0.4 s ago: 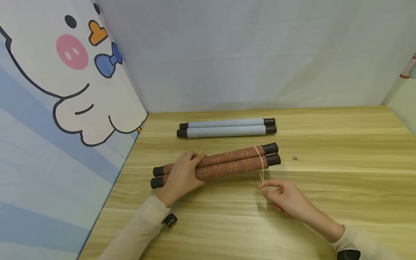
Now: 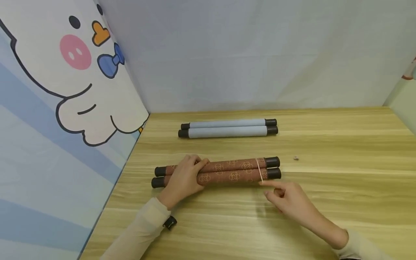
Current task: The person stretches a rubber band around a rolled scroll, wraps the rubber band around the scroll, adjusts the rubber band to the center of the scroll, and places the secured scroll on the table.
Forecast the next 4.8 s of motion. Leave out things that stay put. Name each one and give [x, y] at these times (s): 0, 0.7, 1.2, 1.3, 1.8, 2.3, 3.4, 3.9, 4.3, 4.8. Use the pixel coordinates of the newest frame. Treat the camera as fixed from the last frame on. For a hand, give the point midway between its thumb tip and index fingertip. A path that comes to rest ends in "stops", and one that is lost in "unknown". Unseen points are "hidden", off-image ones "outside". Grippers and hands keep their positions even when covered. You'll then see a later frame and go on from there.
brown patterned scroll: [217, 172] [218, 173] [219, 173] [220, 173] [222, 175] [224, 178] [225, 180] [227, 181] [227, 181] [232, 180]
pale rubber band: [259, 170] [258, 170] [261, 171] [261, 171] [263, 174] [266, 179] [266, 181] [264, 182] [265, 182] [269, 182]
left hand: [204, 170] [205, 172] [206, 171] [206, 171] [208, 172] [210, 174] [210, 175] [212, 177] [212, 176] [208, 175]
right hand: [256, 187] [257, 169] [261, 169] [260, 169] [260, 173] [256, 176] [256, 177] [254, 178] [257, 178] [260, 179]

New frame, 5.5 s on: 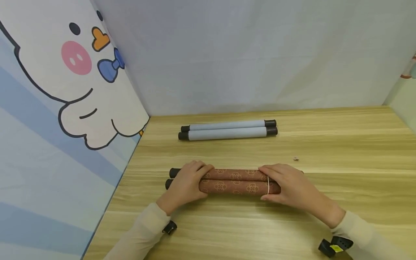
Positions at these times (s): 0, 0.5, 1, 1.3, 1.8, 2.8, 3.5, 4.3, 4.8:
brown patterned scroll: [235, 181] [233, 179] [238, 182] [234, 181] [235, 181] [239, 180] [241, 179] stops
pale rubber band: [268, 184] [266, 179] [266, 185] [263, 183] [262, 183] [260, 181] [258, 180] [256, 181] [255, 180]
right hand: [254, 179] [261, 176] [251, 181] [256, 179] [254, 179] [253, 177] [252, 177] [245, 178] [249, 176]

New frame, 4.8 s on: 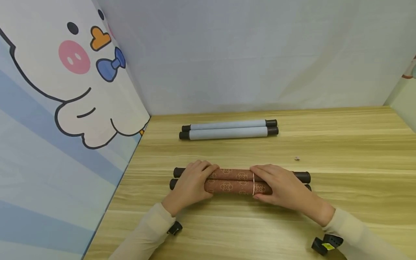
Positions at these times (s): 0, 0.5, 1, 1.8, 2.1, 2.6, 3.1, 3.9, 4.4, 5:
pale rubber band: [254, 183] [251, 183] [252, 182] [250, 183] [249, 185] [247, 186] [242, 179] [242, 178] [241, 176] [244, 173]
right hand: [247, 179] [244, 179] [245, 179] [244, 180] [239, 181] [238, 182] [259, 175] [259, 175] [259, 173] [260, 169]

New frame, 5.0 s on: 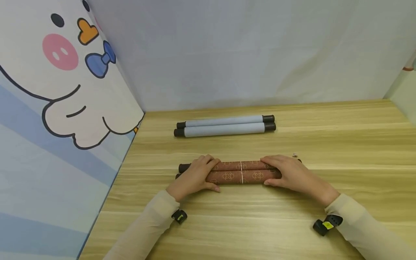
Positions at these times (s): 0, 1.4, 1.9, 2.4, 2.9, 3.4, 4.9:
pale rubber band: [295, 155] hidden [295, 155] [282, 148] [246, 183] [243, 188] [239, 190]
left hand: [218, 173] [220, 167] [225, 175] [227, 172] [242, 179] [238, 184] [229, 185]
right hand: [257, 167] [282, 147] [287, 153] [274, 148] [243, 180] [240, 185] [245, 197]

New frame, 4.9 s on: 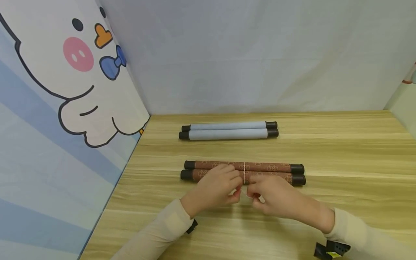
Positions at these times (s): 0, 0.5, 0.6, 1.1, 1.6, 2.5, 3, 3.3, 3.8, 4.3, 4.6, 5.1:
pale rubber band: [244, 189] [242, 192] [243, 195] [246, 199] [247, 186] [254, 212] [258, 200] [273, 222] [251, 200] [244, 207] [251, 207] [269, 230]
left hand: [233, 186] [233, 187] [234, 188] [233, 186] [234, 186] [239, 194] [244, 212] [264, 255] [233, 203] [237, 191] [232, 199] [255, 255]
right hand: [248, 197] [246, 202] [245, 199] [246, 203] [246, 184] [249, 209] [261, 203] [260, 196] [265, 220] unknown

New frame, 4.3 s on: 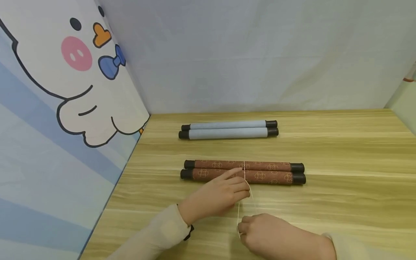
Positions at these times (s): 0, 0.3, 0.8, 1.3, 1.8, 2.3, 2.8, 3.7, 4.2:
pale rubber band: [243, 207] [251, 206] [269, 229] [248, 220] [249, 225] [253, 215] [256, 219] [260, 214] [258, 211]
left hand: [236, 190] [232, 198] [254, 255] [237, 204] [242, 200] [240, 199] [228, 173] [224, 135] [218, 131]

